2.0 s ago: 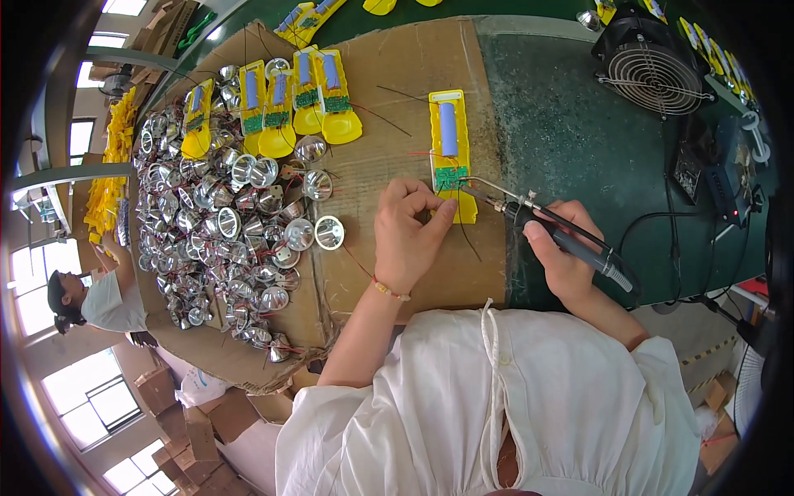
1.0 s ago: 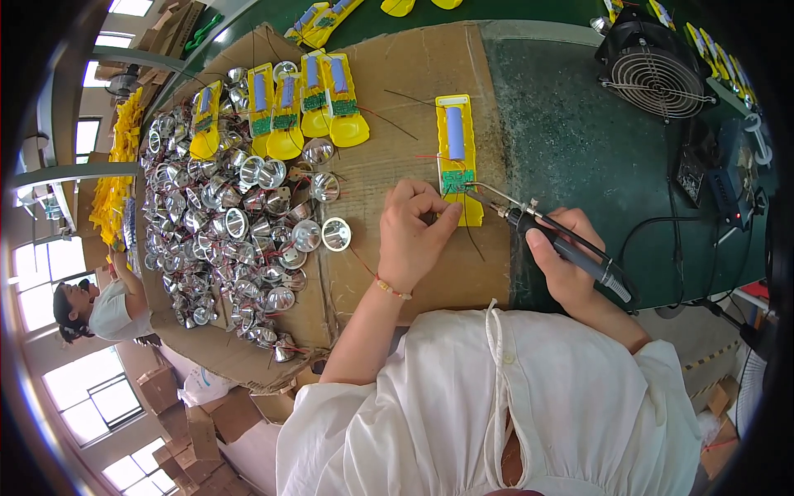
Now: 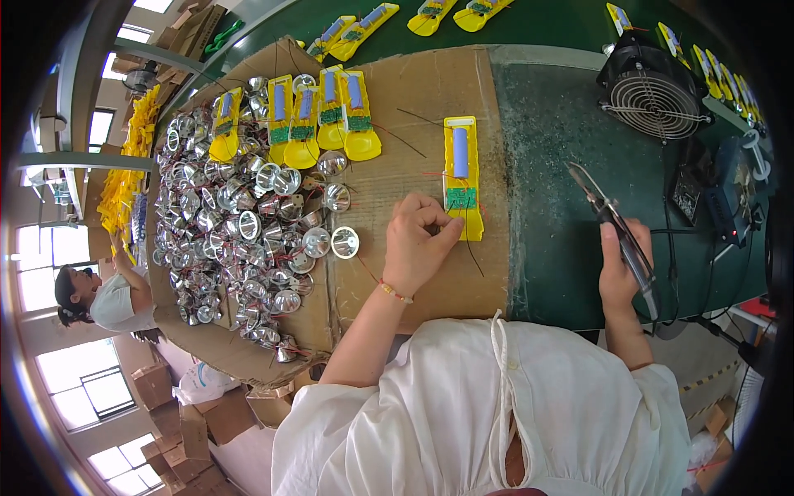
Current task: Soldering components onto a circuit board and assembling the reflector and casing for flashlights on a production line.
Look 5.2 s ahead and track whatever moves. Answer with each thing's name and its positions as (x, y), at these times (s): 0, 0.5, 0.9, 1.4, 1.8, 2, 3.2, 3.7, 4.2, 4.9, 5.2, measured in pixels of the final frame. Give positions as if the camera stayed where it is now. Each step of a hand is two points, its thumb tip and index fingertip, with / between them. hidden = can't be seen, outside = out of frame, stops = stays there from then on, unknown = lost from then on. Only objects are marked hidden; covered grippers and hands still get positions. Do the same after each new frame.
soldering iron with solder feeder: (623, 238) (620, 239) (618, 239) (608, 248) (608, 242) (609, 235) (565, 252) (558, 244) (566, 247) (566, 254) (576, 252)
yellow flashlight casing with circuit board: (462, 179) (462, 179) (470, 165) (589, 33) stops
yellow flashlight casing with circuit board: (481, 11) (481, 11) (481, 11) (481, 11) (490, 28) (457, 110) (467, 170) stops
yellow flashlight casing with circuit board: (431, 15) (431, 15) (431, 15) (447, 17) (458, 19) (419, 107) (408, 132) stops
silver reflector with wires: hidden hidden (437, 247) (550, 31) stops
left hand: (456, 222)/(450, 224) (461, 226)/(454, 228) (455, 203)/(448, 210) (509, 2)/outside (464, 40)/(458, 47) (435, 142)/(428, 143) (449, 206)/(443, 209) (451, 205)/(442, 211) (449, 205)/(442, 209) (461, 206)/(451, 210) (459, 207)/(449, 211)
right hand: (603, 226)/(613, 219) (608, 233)/(613, 230) (603, 229)/(608, 225) (594, 246)/(606, 239) (594, 240)/(603, 234) (595, 230)/(601, 225) (540, 242)/(550, 234) (529, 231)/(542, 227) (544, 236)/(552, 228) (540, 240)/(548, 236) (555, 239)/(564, 232)

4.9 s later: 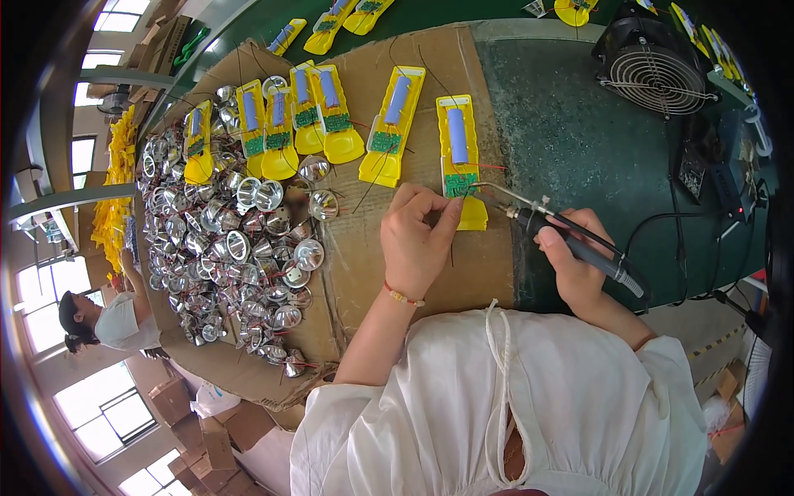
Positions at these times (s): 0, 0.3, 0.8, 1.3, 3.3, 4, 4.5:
soldering iron with solder feeder: (572, 244) (582, 242) (622, 230) (613, 221) (569, 264) (576, 260) (578, 271)
yellow flashlight casing with circuit board: (460, 162) (460, 162) (484, 96) outside stops
yellow flashlight casing with circuit board: (392, 126) (392, 126) (392, 126) (393, 141) (456, 186) stops
silver reflector with wires: hidden hidden (455, 183) (463, 14) stops
left hand: (457, 200)/(447, 205) (454, 201)/(444, 206) (465, 128)/(456, 138) (409, 144)/(404, 97) (445, 229)/(439, 226) (451, 221)/(445, 224) (454, 231)/(448, 227)
right hand: (543, 231)/(552, 225) (559, 229)/(568, 221) (605, 215)/(609, 211) (594, 205)/(596, 201) (538, 256)/(551, 246) (553, 251)/(562, 242) (552, 264)/(565, 255)

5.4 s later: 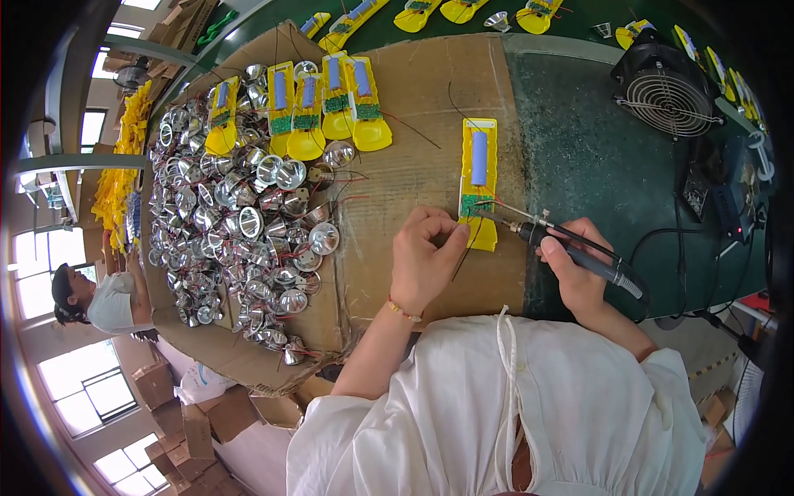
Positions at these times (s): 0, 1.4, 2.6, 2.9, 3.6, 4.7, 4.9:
soldering iron with solder feeder: (571, 250) (621, 235) (628, 230) (609, 251) (586, 241) stops
silver reflector with wires: (323, 238) hidden hidden (444, 269) hidden hidden hidden
left hand: (463, 227)/(458, 227) outside (343, 193)/(340, 194) (436, 232)/(434, 229) (480, 207)/(474, 210) stops
right hand: (544, 240)/(553, 237) (600, 218)/(607, 217) (615, 214)/(617, 210) (589, 241)/(596, 231) (557, 227)/(565, 223) stops

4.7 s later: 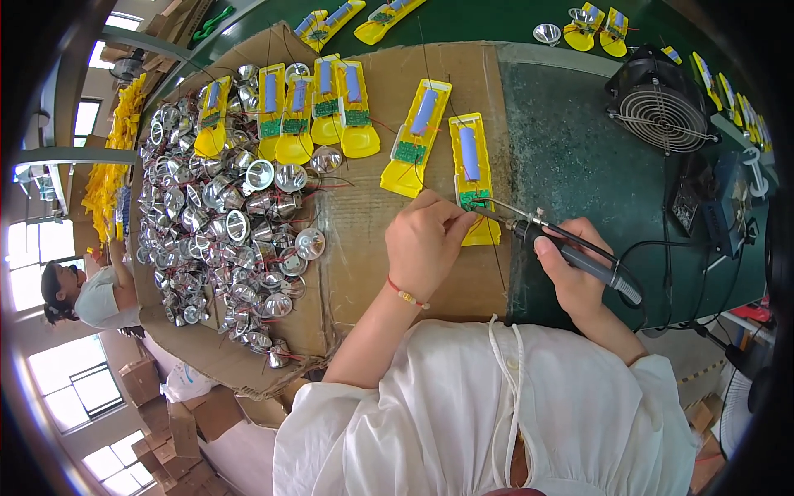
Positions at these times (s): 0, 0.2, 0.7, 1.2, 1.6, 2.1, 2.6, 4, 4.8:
soldering iron with solder feeder: (572, 254) (573, 257) (585, 257) (580, 262) (577, 265) (592, 269) (599, 263) (610, 247) (582, 279)
yellow flashlight casing with circuit board: (416, 138) (416, 138) (416, 138) (416, 138) (416, 138) (416, 138) (416, 138) (466, 178) (465, 193)
left hand: (467, 215)/(457, 216) (469, 216)/(459, 216) (469, 221)/(462, 216) (465, 216)/(457, 214) (470, 220)/(464, 218) (474, 217)/(466, 218) (467, 225)/(458, 220) (478, 206)/(468, 164) (440, 238)/(436, 238)
right hand: (538, 241)/(549, 236) (544, 242)/(554, 236) (560, 242)/(568, 235) unknown

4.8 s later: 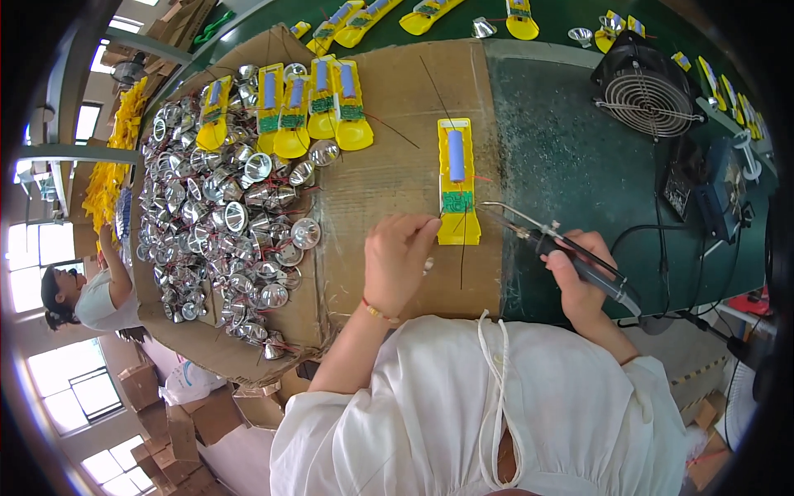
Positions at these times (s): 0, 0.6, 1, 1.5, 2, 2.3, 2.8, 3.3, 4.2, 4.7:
soldering iron with solder feeder: (576, 263) (553, 252) (561, 249) (559, 257) (563, 261) (574, 259) (592, 241) (585, 248) (598, 229) (594, 239)
yellow flashlight casing with circuit board: (457, 181) (457, 181) (457, 181) (457, 181) (457, 181) (457, 181) (478, 143) outside (556, 20) (556, 20)
silver reflector with wires: (427, 264) hidden hidden hidden hidden hidden (459, 233) (490, 22) (543, 26) (543, 26)
silver reflector with wires: hidden hidden hidden hidden hidden hidden hidden hidden (304, 173) (397, 225)
left hand: (433, 227)/(429, 227) (446, 217)/(443, 222) (446, 218)/(442, 221) (451, 218)/(445, 222) (449, 214)/(444, 223) (448, 212)/(441, 220) (452, 186)/(447, 196) outside (341, 194)/(316, 176) (384, 246)/(394, 230)
right hand: (551, 250)/(561, 243) (525, 239)/(534, 232) (531, 236)/(543, 228) (532, 244)/(542, 238) (532, 246)/(543, 240) (546, 244)/(555, 237) (568, 221)/(576, 220) (557, 232)/(569, 229) (583, 212)/(586, 210) (575, 221)/(581, 218)

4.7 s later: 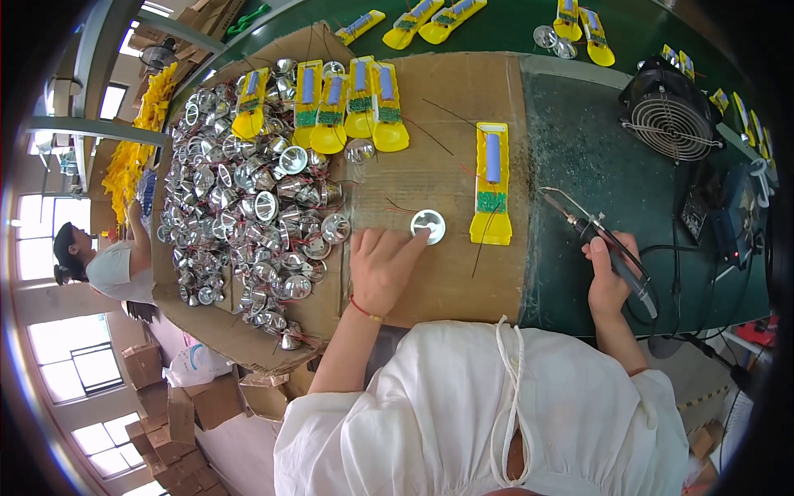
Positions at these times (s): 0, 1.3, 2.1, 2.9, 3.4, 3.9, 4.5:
soldering iron with solder feeder: (613, 255) (584, 264) (588, 263) (593, 257) (615, 258) (607, 258) (620, 248)
yellow flashlight casing with circuit board: (491, 182) (491, 182) (491, 182) (491, 182) (493, 183) (552, 35) (552, 35)
yellow flashlight casing with circuit board: (412, 22) (412, 22) (412, 22) (412, 22) (412, 22) (467, 6) (492, 192)
silver reflector with wires: (427, 227) hidden hidden hidden (460, 253) (524, 56) (524, 56)
left hand: (412, 246)/(423, 232) (483, 219)/(476, 220) (484, 219)/(475, 221) (482, 216)/(474, 222) (470, 217)/(465, 220) (489, 25)/(472, 22) (494, 228)/(475, 235)
right hand: (596, 236)/(601, 234) (558, 248)/(568, 244) (565, 248)/(571, 243) (564, 237)/(570, 234) (599, 238)/(602, 235) (586, 244)/(594, 244) (606, 230)/(607, 229)

